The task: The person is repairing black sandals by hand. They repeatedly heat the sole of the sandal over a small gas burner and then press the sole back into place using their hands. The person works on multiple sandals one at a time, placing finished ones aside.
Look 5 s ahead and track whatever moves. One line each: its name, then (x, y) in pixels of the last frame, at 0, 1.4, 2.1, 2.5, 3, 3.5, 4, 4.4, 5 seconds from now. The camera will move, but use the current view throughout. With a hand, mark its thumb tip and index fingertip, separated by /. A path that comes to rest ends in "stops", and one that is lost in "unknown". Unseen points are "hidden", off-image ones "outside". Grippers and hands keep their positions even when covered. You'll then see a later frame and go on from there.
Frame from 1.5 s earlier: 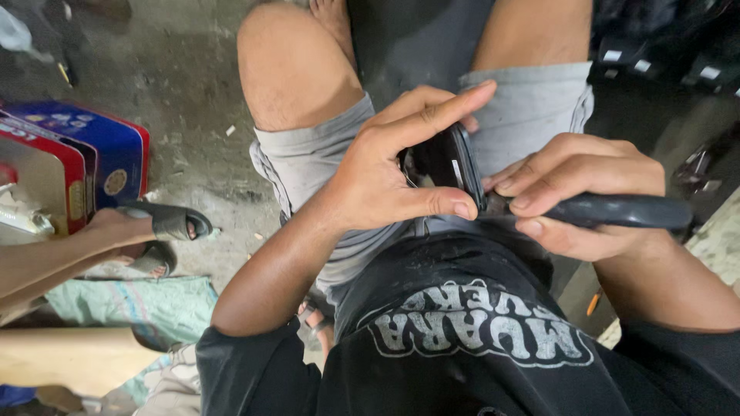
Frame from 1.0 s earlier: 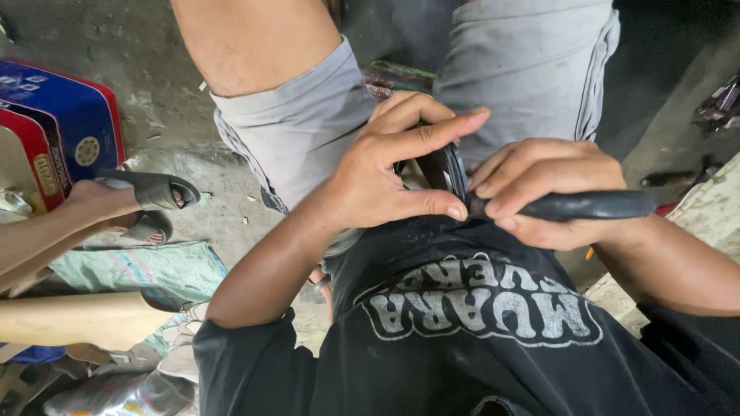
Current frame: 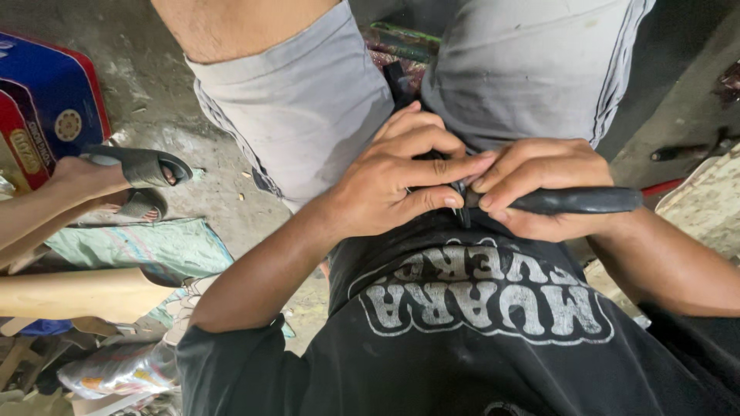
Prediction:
black sandal with gold buckle: (445, 173) (422, 128) (429, 132) (427, 138) (431, 131) (435, 119) (436, 159) (461, 164) (499, 4)
black cobbler's hammer: (552, 200) (554, 210) (562, 224) (562, 218) (571, 225) (560, 122) (562, 186) (597, 157) (582, 149)
left hand: (459, 208)/(486, 163) (455, 219)/(433, 104) (465, 232)/(432, 90) (453, 233)/(440, 108) (461, 236)/(450, 115) (447, 233)/(455, 109) (436, 207)/(400, 79) (447, 195)/(419, 46) (503, 75)/outside
right hand: (496, 209)/(497, 200) (498, 223)/(500, 207) (503, 249)/(501, 235) (503, 231)/(500, 221) (510, 249)/(503, 230) (491, 148)/(491, 125) (502, 211)/(501, 194) (532, 209)/(506, 194) (552, 176)/(570, 122)

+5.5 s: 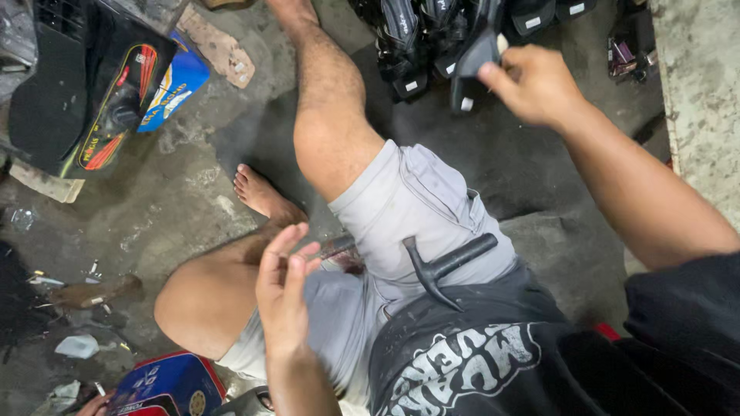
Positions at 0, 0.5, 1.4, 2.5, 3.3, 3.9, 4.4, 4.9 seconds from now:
black sandal with gold buckle: (480, 52) (486, 7) hidden hidden hidden hidden hidden hidden
black rubber heeled sole: (55, 87) (55, 87) (55, 87) (66, 78) (67, 70) (56, 70) (124, 86) (120, 94)
left hand: (299, 254)/(292, 228) (421, 301)/(398, 274) (431, 310)/(427, 275) (32, 109)/(10, 91) (28, 98)/(25, 92) (70, 111)/(39, 93) (123, 139)/(109, 113) (128, 144)/(113, 114)
right hand: (482, 77)/(504, 74) (481, 24)/(497, 9) (319, 148)/(313, 129) (106, 62)/(55, 24) (88, 49)/(63, 5) (68, 46)/(58, 20) (291, 68)/(289, 54) (307, 84)/(304, 76)

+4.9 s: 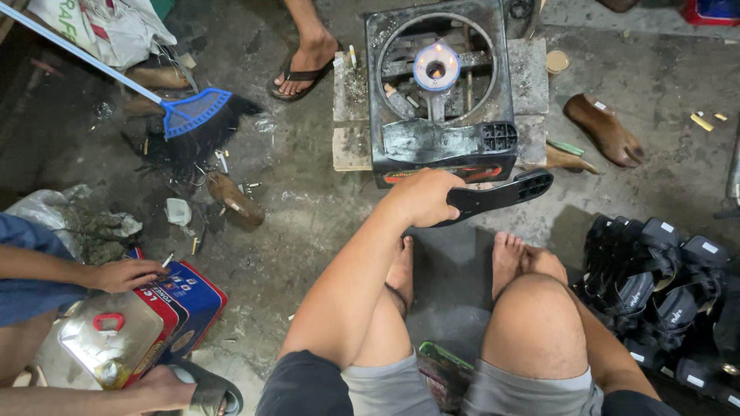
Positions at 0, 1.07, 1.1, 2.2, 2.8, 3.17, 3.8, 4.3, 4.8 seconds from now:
black rubber heeled sole: (486, 196) (471, 109) (470, 108) (482, 116) (445, 74) (457, 97) (467, 60) (571, 152) (587, 415)
left hand: (453, 217)/(463, 196) (444, 127)/(458, 99) (442, 126)/(456, 97) (458, 170)/(441, 133) (433, 110)/(407, 110) (436, 128)/(412, 123) (469, 168)/(458, 138) outside outside
right hand: (520, 255)/(519, 247) (504, 153)/(512, 120) (500, 152)/(509, 119) (517, 142)/(517, 95) (528, 103)/(544, 62) (524, 118)/(533, 81) (483, 100)/(510, 63) (627, 236)/(651, 193) outside

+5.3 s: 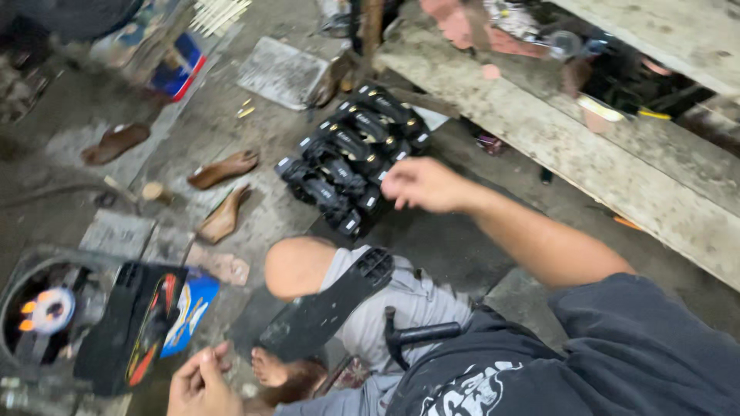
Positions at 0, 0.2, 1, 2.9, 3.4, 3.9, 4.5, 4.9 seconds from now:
black rubber heeled sole: (324, 306) (324, 306) (324, 306) (324, 306) (324, 306) (324, 306) (324, 306) (399, 232)
black strappy sandal with tan underside: hidden hidden (361, 271) hidden hidden (179, 315) (212, 385) (314, 371)
left hand: (206, 353)/(210, 354) (188, 318)/(194, 320) (316, 293)/(379, 272) (189, 311)/(171, 311) (195, 305)/(168, 309) (135, 331)/(109, 321) outside/(130, 410) (277, 383)/(253, 366)
right hand: (390, 187)/(387, 190) (625, 14)/(613, 22) (330, 201)/(327, 187) unknown

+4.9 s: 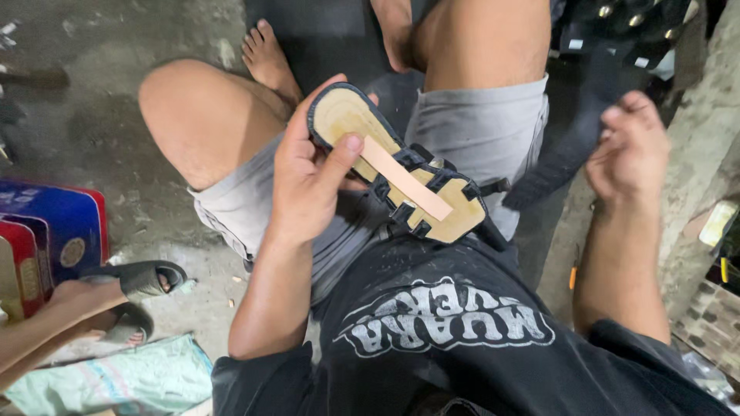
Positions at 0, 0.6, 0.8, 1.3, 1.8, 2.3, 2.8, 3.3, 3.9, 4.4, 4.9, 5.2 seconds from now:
black rubber heeled sole: (569, 139) (471, 214) (442, 216) (433, 216) (423, 226) (409, 208) (467, 162) (459, 153) (446, 140) (438, 205) (455, 238) (459, 238)
black strappy sandal with tan underside: (399, 168) (402, 177) (397, 167) (392, 177) (405, 203) (415, 185) (441, 132) (427, 132) (415, 131) (421, 181) (428, 205) (431, 204)
left hand: (359, 134)/(340, 78) (368, 176)/(376, 111) (355, 194)/(384, 119) (373, 205)/(389, 131) (404, 208)/(390, 147) (357, 184)/(342, 141) (406, 233)/(375, 157) (426, 209)/(396, 138) (425, 189)/(374, 118) (418, 205)/(427, 181) (434, 248)/(442, 223) (439, 254)/(444, 232)
right hand: (620, 118)/(630, 106) (501, 189)/(480, 157) (463, 194)/(453, 151) (457, 194)/(451, 151) (438, 207)/(434, 163) (448, 236)/(449, 185) (496, 135)/(520, 109) (462, 136)/(483, 110) (465, 93)/(480, 67) (465, 203)/(467, 184) (473, 255)/(481, 231) (471, 249)/(485, 229)

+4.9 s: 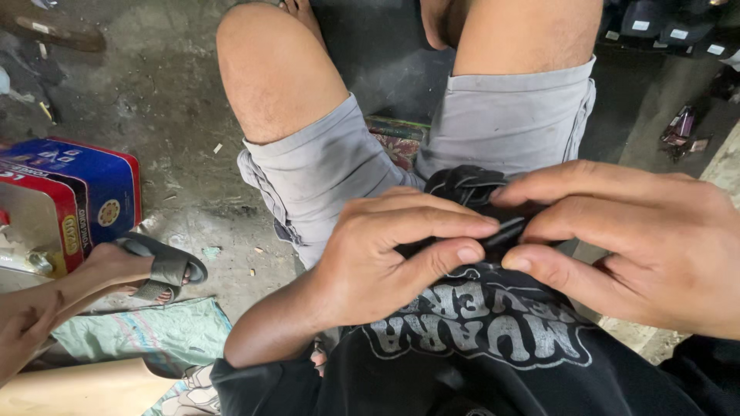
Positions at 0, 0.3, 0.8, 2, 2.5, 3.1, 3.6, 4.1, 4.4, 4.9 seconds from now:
black rubber heeled sole: (497, 240) (501, 240) (488, 229) (537, 262) (406, 108) (424, 99) (425, 92) (447, 103) (465, 99) (466, 91)
black strappy sandal with tan underside: (472, 202) (474, 202) (459, 196) (511, 187) (412, 83) (424, 111) (425, 107) (451, 115) (469, 111) (468, 102)
left hand: (475, 251)/(487, 224) (480, 257)/(487, 234) (464, 256)/(441, 241) (514, 276)/(450, 321) (250, 125)/(230, 144) (457, 131)/(475, 91) (460, 124)/(474, 98) (478, 123)/(491, 103) (473, 116)/(474, 102) (464, 100)/(463, 82)
right hand: (516, 261)/(527, 235) (514, 254)/(532, 232) (520, 253)/(528, 216) (542, 277)/(556, 234) (507, 231)/(548, 92) (487, 122)/(507, 90) (486, 118)/(500, 99) (506, 133)/(521, 96) (525, 138)/(527, 95) (536, 119)/(529, 77)

